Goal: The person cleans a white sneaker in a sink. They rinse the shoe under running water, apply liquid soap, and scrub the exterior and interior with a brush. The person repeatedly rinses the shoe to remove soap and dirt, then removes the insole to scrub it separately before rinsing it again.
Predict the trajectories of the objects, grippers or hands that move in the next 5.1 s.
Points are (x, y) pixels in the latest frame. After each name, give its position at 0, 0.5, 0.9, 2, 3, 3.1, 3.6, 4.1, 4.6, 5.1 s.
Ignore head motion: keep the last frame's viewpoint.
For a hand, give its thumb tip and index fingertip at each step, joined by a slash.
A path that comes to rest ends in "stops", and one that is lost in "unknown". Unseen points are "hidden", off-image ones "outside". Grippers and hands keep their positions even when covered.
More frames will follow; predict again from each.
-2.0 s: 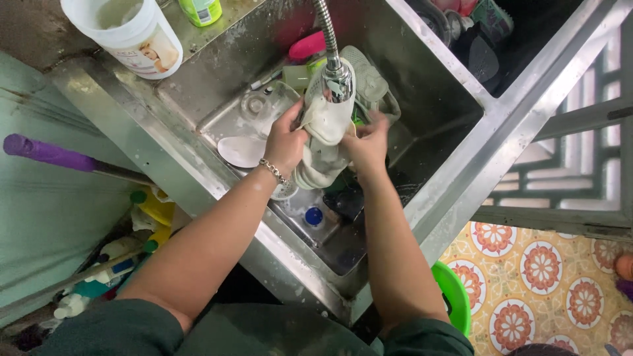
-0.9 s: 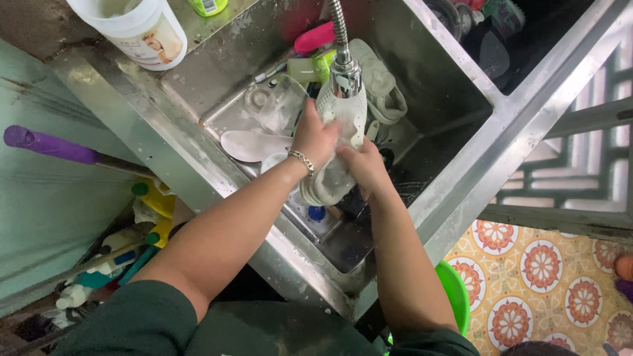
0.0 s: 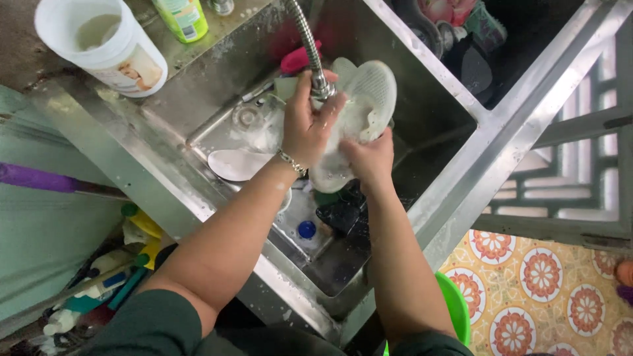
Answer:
white mesh sneaker: (356, 121) (406, 123) (400, 114) (322, 99) (307, 109) (307, 106) (310, 102) (311, 100) (308, 89) (308, 89)
flexible chrome faucet: (321, 87) (334, 93) (343, 97) (326, 105) stops
left hand: (340, 97)/(337, 81) (343, 88)/(346, 81) (339, 95)/(355, 76) (324, 115)/(321, 115) (318, 116)/(312, 116) (318, 114)/(311, 115) (319, 117)/(306, 106) (317, 118)/(301, 105) (312, 120)/(287, 100) (316, 117)/(294, 97)
right hand: (349, 142)/(356, 126) (389, 115)/(434, 117) (381, 123)/(421, 121) (325, 134)/(329, 134) (316, 125)/(327, 133) (316, 129)/(327, 135) (325, 125)/(327, 142) (323, 124)/(324, 144) stops

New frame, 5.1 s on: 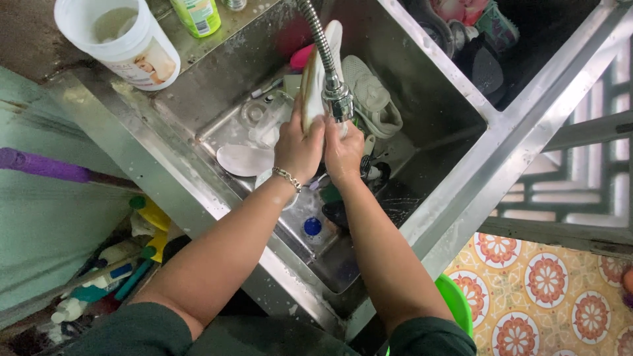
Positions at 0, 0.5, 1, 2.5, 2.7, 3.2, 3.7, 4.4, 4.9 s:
white mesh sneaker: (318, 85) (319, 118) (324, 125) (310, 163) (303, 187) (313, 185) (317, 173) (388, 116) (392, 149)
left hand: (326, 112)/(304, 93) (309, 109)/(316, 118) (312, 115)/(315, 130) (341, 136)/(311, 136) (335, 124)/(317, 134) (337, 144)/(326, 128) (322, 164)/(324, 125) (346, 141)/(339, 137) (339, 138)/(347, 121)
right hand: (330, 119)/(332, 143) (312, 120)/(337, 150) (322, 119)/(330, 142) (326, 141)/(339, 138) (319, 160)/(331, 149) (324, 149)/(338, 143) (328, 145)/(337, 142) (382, 106)/(397, 109) (376, 143)/(398, 125)

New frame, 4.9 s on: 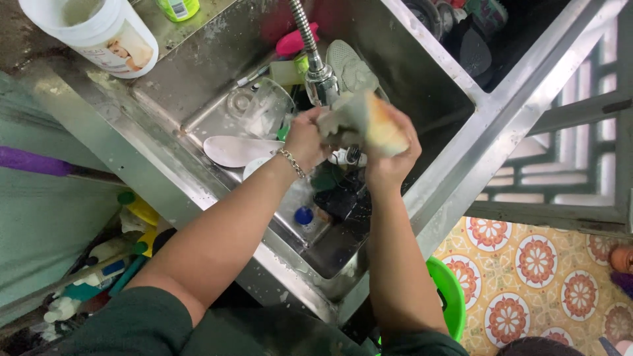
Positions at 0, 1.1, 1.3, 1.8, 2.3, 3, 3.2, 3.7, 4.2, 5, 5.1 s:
white mesh sneaker: (364, 124) outside (548, 283) (547, 214) (478, 200) hidden hidden hidden hidden hidden hidden
white mesh sneaker: (350, 69) (350, 69) (350, 69) (350, 69) (350, 69) (350, 69) (350, 69) (350, 69) (357, 82) (351, 176) (347, 192)
pale grey insole: (241, 151) (241, 151) (241, 151) (241, 151) (241, 151) (241, 151) (241, 151) (280, 111) (309, 80) (428, 148) (425, 168)
left hand: (327, 126)/(336, 109) (418, 214)/(414, 170) (440, 246)/(437, 170) (423, 242)/(430, 170) (444, 231)/(434, 170) (273, 128)/(279, 120) (261, 112)/(260, 109) (268, 104)/(269, 106) (284, 106)/(284, 111) (369, 185)/(352, 178) (362, 187)/(359, 185)
right hand: (363, 129)/(385, 110) (514, 286)/(501, 267) (467, 276)/(453, 267) (452, 203)/(437, 207) (388, 238)/(389, 237) (330, 159)/(330, 153) (305, 127)/(299, 131) (291, 159)/(287, 134) (346, 125)/(351, 119) (390, 177)/(381, 180) (392, 191)/(389, 188)

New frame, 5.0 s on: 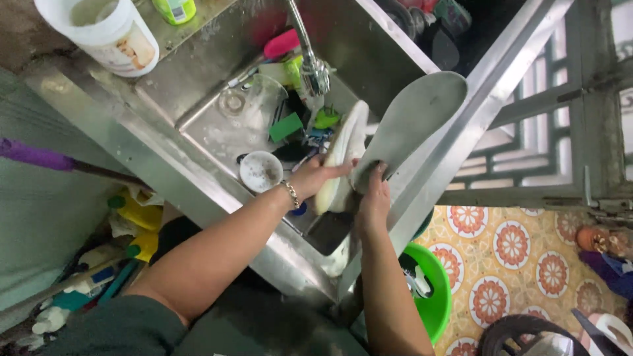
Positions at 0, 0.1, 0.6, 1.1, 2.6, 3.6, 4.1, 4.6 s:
white mesh sneaker: (342, 158) (339, 172) (314, 156) (291, 172) (288, 159) (293, 165) (289, 163) (275, 169)
pale grey insole: (410, 127) (408, 144) (364, 198) (344, 245) (299, 228) hidden hidden hidden
left hand: (359, 166)/(342, 164) (354, 167)/(349, 169) (295, 158)/(313, 155) (256, 169)/(292, 157) (252, 168)/(282, 158) (271, 170)/(298, 167) (261, 163)/(294, 157) (242, 159)/(278, 157)
right hand: (377, 158)/(369, 164) (380, 170)/(377, 171) (381, 237)/(390, 189) (366, 280)/(359, 248) (318, 245)/(322, 219) (299, 208)/(298, 203) (297, 215)/(297, 178) (283, 223)/(285, 202)

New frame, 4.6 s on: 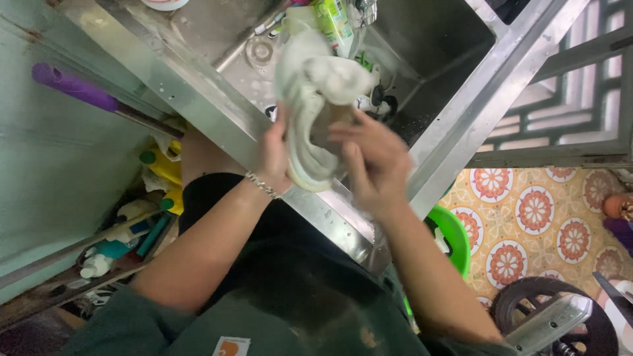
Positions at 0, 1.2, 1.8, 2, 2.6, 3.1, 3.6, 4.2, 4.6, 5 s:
white mesh sneaker: (315, 109) (208, 52) (225, 22) (234, 29) (232, 29) (235, 33) (251, 33) (288, 55) (282, 43) (287, 49)
spray bottle with green trigger: (336, 30) (333, 43) (392, 50) (375, 96) (346, 149) (366, 101) (332, 39) stops
small scrub brush with pale handle: (375, 79) (375, 79) (375, 79) (375, 79) (375, 79) hidden hidden hidden (402, 49) (413, 74)
left hand: (282, 96)/(316, 98) (208, 96)/(188, 74) (225, 63)/(197, 27) (230, 68)/(205, 32) (222, 78)/(214, 44) (223, 61)/(204, 24) (231, 65)/(239, 88) (257, 54)/(287, 55) (254, 44)/(286, 46) (264, 55)/(287, 58)
right hand: (331, 155)/(330, 137) (350, 59)/(336, 61) (400, 27)/(418, 28) (372, 76)/(392, 52) (312, 138)/(326, 128) (370, 69)/(372, 74) (373, 90)/(382, 92) (387, 68)/(405, 63) (406, 55)/(404, 58) (441, 70)/(442, 70)

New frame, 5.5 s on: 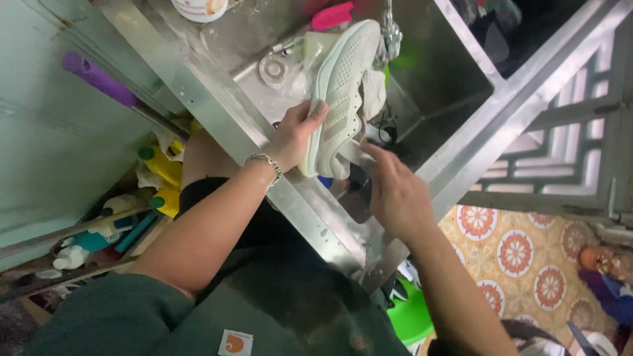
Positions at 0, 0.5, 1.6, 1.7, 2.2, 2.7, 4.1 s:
white mesh sneaker: (343, 99) (361, 114) (362, 115) (361, 115) (363, 117) (367, 117) (367, 121)
small scrub brush with pale handle: (356, 155) (382, 148) (365, 158) (368, 155) (375, 161) (361, 170) (367, 172)
left hand: (324, 107)/(331, 111) (343, 112)/(351, 117) (345, 114)/(348, 127) (343, 114)/(347, 127) (341, 118)/(343, 129) (341, 119)/(343, 130) (345, 122)/(343, 135)
right hand: (373, 168)/(369, 156) (375, 157)/(380, 155) (361, 158)/(368, 157) (366, 153)/(372, 151) (371, 167)/(371, 164) (362, 175)/(363, 169) (365, 173)/(367, 172)

